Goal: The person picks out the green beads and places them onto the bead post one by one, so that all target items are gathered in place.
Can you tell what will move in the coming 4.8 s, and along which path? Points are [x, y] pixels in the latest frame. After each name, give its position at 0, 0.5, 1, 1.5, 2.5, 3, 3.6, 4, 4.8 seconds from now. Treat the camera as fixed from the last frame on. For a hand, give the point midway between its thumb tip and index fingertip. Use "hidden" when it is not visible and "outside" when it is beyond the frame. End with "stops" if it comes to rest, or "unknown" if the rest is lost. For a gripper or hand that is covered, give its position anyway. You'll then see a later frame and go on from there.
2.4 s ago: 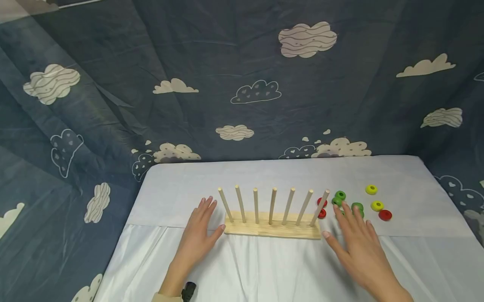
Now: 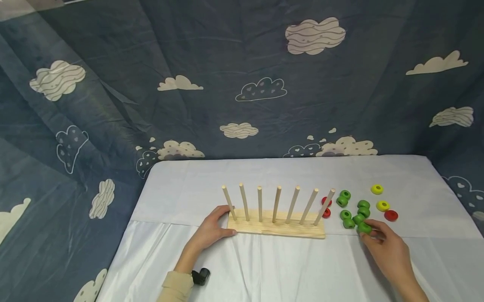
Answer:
green wooden bead: [365, 228] [363, 216] [360, 203] [355, 186] [315, 171] [291, 171] [269, 171] [256, 172] [236, 175]
right hand: [369, 228] [366, 215] [363, 201] [358, 186] [320, 176] [296, 175] [276, 174] [261, 175] [242, 178]

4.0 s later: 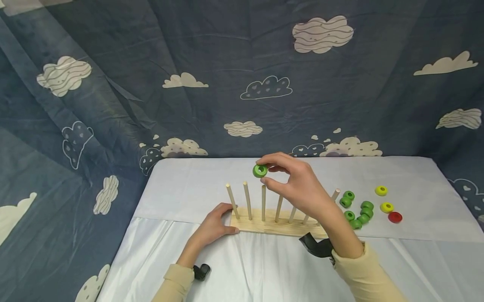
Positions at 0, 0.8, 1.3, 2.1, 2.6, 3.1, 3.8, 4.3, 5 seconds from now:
green wooden bead: [260, 171] [239, 174] [230, 178] [228, 185] [229, 193] [237, 217] stops
right hand: [266, 174] [246, 177] [238, 181] [235, 188] [236, 187] [240, 185] [259, 214] [273, 241] [328, 242]

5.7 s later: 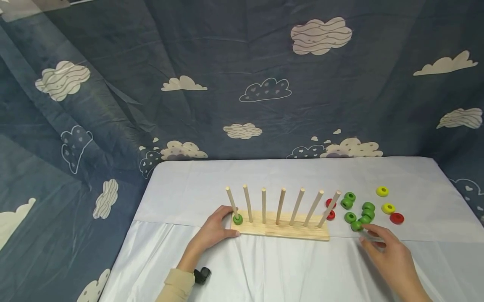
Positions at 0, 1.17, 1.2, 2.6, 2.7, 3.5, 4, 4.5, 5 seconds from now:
green wooden bead: [356, 226] [357, 228] [357, 229] [355, 210] [355, 208] [355, 192] [344, 173] [326, 167] [309, 165]
right hand: [366, 233] [360, 230] [360, 230] [359, 210] [358, 209] [357, 194] [346, 176] [330, 171] [313, 169]

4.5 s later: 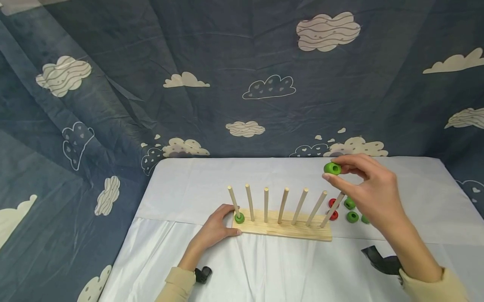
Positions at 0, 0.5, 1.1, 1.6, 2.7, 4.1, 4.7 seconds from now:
green wooden bead: [333, 169] [316, 166] [294, 167] [280, 170] [246, 177] [230, 187] [239, 215]
right hand: [335, 171] [317, 169] [298, 170] [284, 173] [251, 180] [236, 189] [237, 187]

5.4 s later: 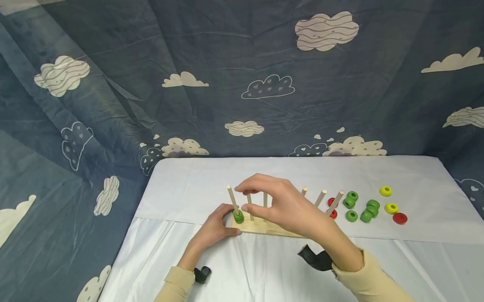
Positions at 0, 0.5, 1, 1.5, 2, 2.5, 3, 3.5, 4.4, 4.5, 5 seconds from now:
green wooden bead: [352, 216] [352, 216] [352, 216] [352, 216] [352, 216] [352, 216] [351, 215] [351, 218] [356, 210] [357, 206] [356, 191]
right hand: [247, 200] [264, 217] [281, 230] [311, 231] [339, 226] [358, 218] [354, 216] [355, 218] [358, 208] [359, 205] [359, 190]

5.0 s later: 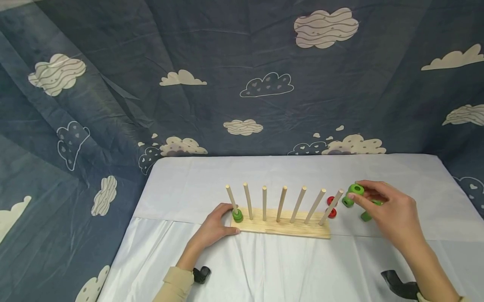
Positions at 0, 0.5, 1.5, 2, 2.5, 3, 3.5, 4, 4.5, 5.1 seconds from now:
green wooden bead: [356, 190] [354, 173] [324, 158] [310, 159] [292, 162] [270, 170] [249, 172] [232, 179] [226, 184] [227, 188]
right hand: [358, 189] [356, 174] [327, 161] [314, 162] [297, 166] [278, 173] [256, 175] [240, 180] [234, 186] [234, 190]

